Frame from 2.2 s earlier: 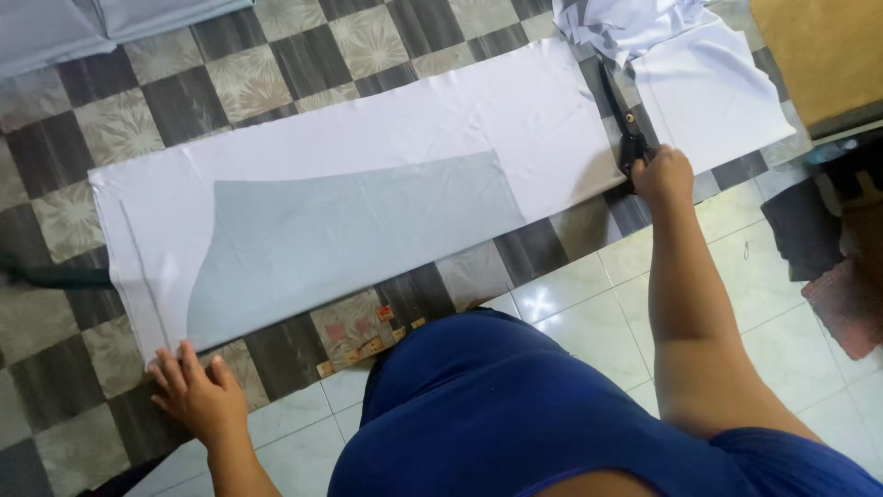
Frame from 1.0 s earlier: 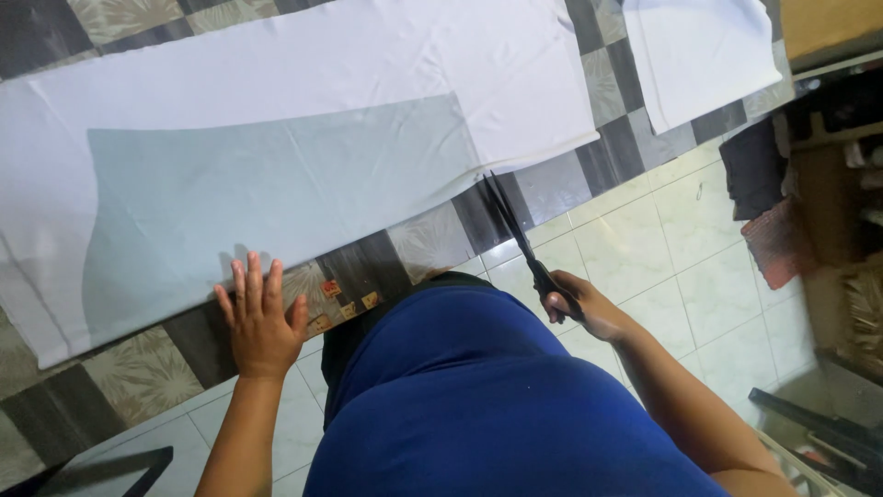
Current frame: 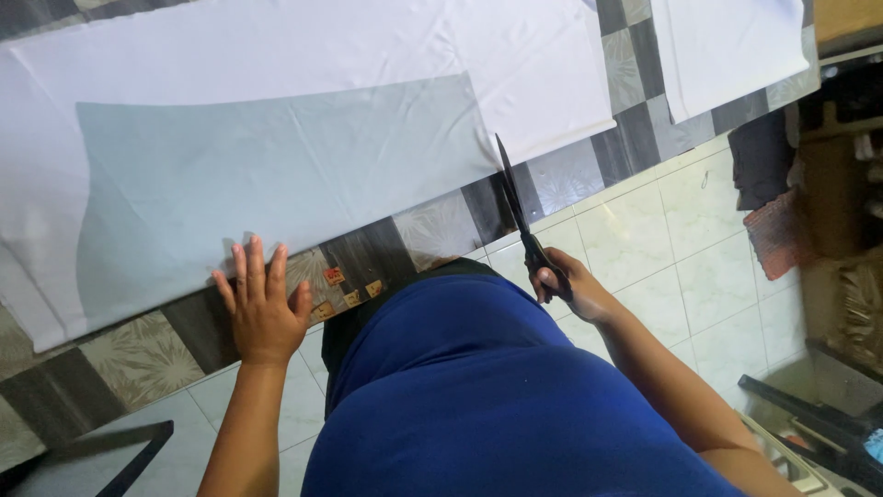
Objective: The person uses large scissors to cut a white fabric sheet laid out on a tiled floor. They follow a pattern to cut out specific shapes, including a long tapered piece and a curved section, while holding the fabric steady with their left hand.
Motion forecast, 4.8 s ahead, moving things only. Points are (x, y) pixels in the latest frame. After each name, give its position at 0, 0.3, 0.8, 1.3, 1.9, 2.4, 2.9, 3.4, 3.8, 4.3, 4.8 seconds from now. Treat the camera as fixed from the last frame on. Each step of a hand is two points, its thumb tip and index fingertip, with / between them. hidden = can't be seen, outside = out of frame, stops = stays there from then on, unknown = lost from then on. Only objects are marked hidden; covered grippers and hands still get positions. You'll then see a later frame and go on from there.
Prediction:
large black scissors: (526, 232) (523, 228) (525, 228) (520, 213) (513, 197) (508, 184) (500, 166) (501, 164) (498, 157) (491, 126) (481, 107)
right hand: (535, 269)/(528, 270) (532, 266)/(529, 268) (527, 270)/(532, 271) (529, 250)/(529, 258) (513, 234)/(521, 243) (511, 226)/(516, 236) (505, 203)/(510, 214) (502, 205)/(512, 212) (502, 192)/(508, 203) (488, 166)/(499, 177) (484, 138)/(494, 155)

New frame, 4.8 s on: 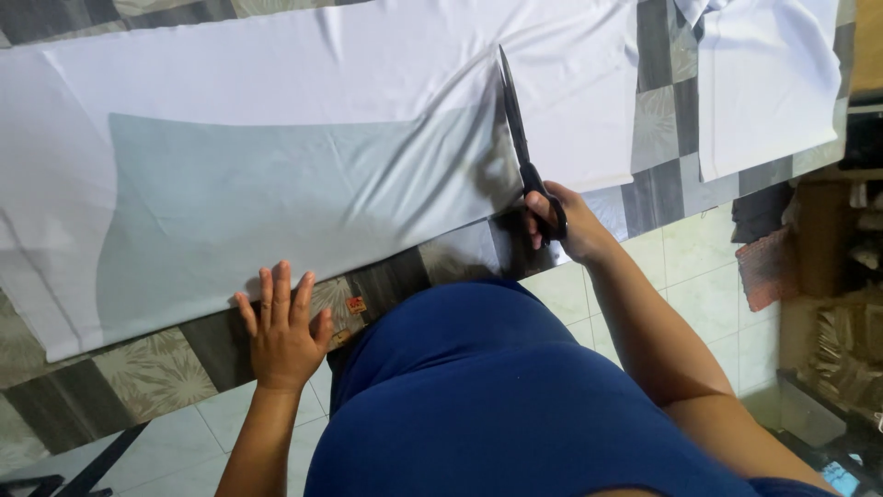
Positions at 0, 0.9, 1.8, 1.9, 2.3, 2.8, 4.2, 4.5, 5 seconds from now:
large black scissors: (524, 157) (516, 123) (511, 82) (510, 79) (603, 113) (723, 211) (850, 202) (819, 171) (672, 172)
rectangular white fabric offcut: hidden hidden (573, 66) (573, 66) (573, 66) (601, 75) (784, 83) (764, 92) (764, 92)
left hand: (327, 307)/(312, 273) (328, 307)/(311, 273) (327, 307)/(312, 273) (327, 307)/(311, 272) (337, 312)/(328, 281) (573, 184)/(579, 176) (882, 148)/(850, 158) (655, 161)/(675, 134) (528, 211)/(525, 214)
right hand: (524, 190)/(529, 205) (517, 149)/(513, 171) (509, 103)/(507, 133) (502, 105)/(512, 126) (570, 169)/(604, 159) (672, 241)/(685, 245) (807, 223)/(809, 227) (778, 219)/(797, 207) (687, 221)/(690, 195)

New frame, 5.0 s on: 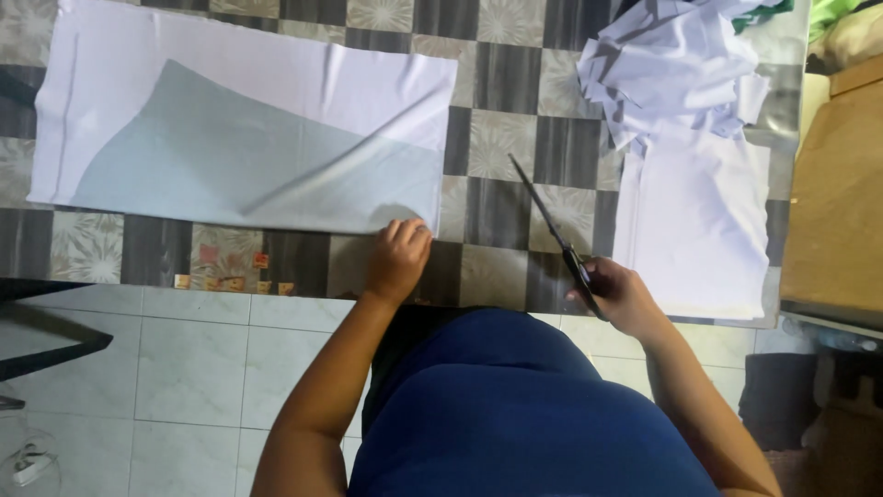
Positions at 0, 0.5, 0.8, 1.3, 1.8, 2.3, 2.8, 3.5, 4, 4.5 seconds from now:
large black scissors: (564, 248) (528, 230) (523, 204) (511, 163) (569, 143) (561, 174) (566, 182) (559, 192) (559, 199) (536, 203)
white fabric sheet with grey-blue pattern shape: (248, 135) (238, 138) (249, 150) (280, 160) (275, 139) (244, 141) (249, 120) (245, 113) (289, 159) (289, 159)
left hand: (431, 236)/(427, 237) (425, 249)/(422, 248) (420, 244)/(417, 243) (423, 243)/(422, 241) (440, 218)/(436, 206) (423, 64)/(439, 52) (433, 59)/(432, 58) (437, 58)/(433, 53) (444, 147)/(437, 101) (440, 225)/(421, 182)
right hand: (566, 297)/(581, 279) (545, 261)/(549, 260) (542, 225)/(548, 234) (538, 177)/(552, 178) (609, 167)/(613, 158) (560, 212)/(566, 201) (553, 227)/(543, 234) (543, 228)/(538, 225) (545, 236)/(538, 233) (553, 226)/(561, 229)

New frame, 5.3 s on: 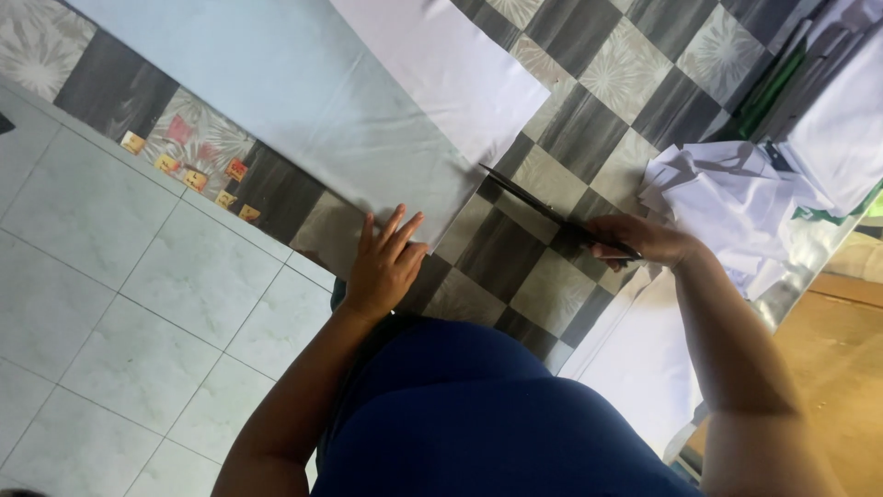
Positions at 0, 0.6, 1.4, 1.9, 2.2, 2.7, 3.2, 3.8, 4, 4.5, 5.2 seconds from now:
large black scissors: (561, 220) (548, 205) (546, 212) (529, 231) (530, 229) (528, 222) (508, 206) (508, 209) (507, 211) (511, 207) (518, 211)
right hand: (585, 252)/(596, 253) (573, 238)/(584, 234) (570, 245)/(578, 247) (551, 267)/(552, 275) (552, 268)/(553, 274) (548, 258)/(549, 265) (525, 242)/(534, 252) (528, 245)/(534, 247) (519, 248)/(527, 254) (530, 245)/(537, 253) (533, 246)/(542, 252)

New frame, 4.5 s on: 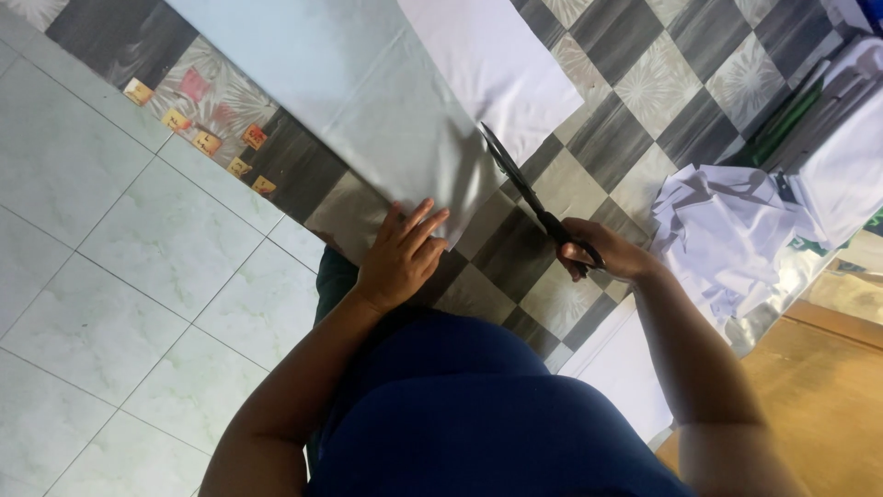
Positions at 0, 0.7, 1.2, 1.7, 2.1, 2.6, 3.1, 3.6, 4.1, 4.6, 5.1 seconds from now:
large black scissors: (539, 208) (546, 213) (522, 187) (516, 180) (516, 182) (499, 156) (494, 155) (477, 126) (476, 126) (460, 95) (457, 101)
left hand: (444, 245)/(444, 243) (443, 246)/(443, 244) (443, 249)/(445, 243) (442, 249)/(444, 243) (441, 249)/(444, 244) (441, 251)/(442, 245) (440, 251)/(443, 246) (438, 252)/(440, 244) (434, 253)/(446, 238) (216, 82)/(198, 30) outside
right hand: (557, 250)/(559, 257) (560, 250)/(563, 257) (538, 226)/(541, 233) (525, 223)/(531, 224) (529, 227)/(537, 225) (509, 195)/(517, 203) (501, 198)/(510, 197) (488, 166)/(497, 175) (486, 168)/(498, 170) (470, 139)/(482, 147) (467, 145)/(478, 151)

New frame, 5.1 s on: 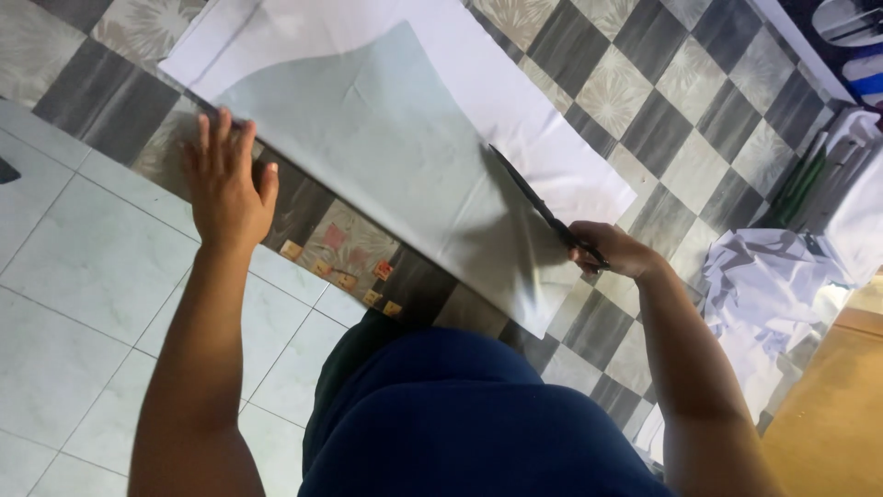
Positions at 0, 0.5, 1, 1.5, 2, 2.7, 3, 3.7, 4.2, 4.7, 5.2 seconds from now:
large black scissors: (548, 217) (532, 197) (531, 194) (516, 170) (513, 167) (496, 152) (491, 144) (476, 131) (464, 111) (458, 106) (445, 83)
right hand: (563, 254)/(570, 256) (546, 236)/(550, 235) (558, 225)/(551, 231) (546, 215)/(540, 213) (528, 207)/(541, 210) (509, 194)/(520, 199) (500, 185)/(510, 196) (484, 173)/(497, 177) (466, 142)/(480, 162) (460, 143)/(478, 160) (445, 114)/(462, 133)

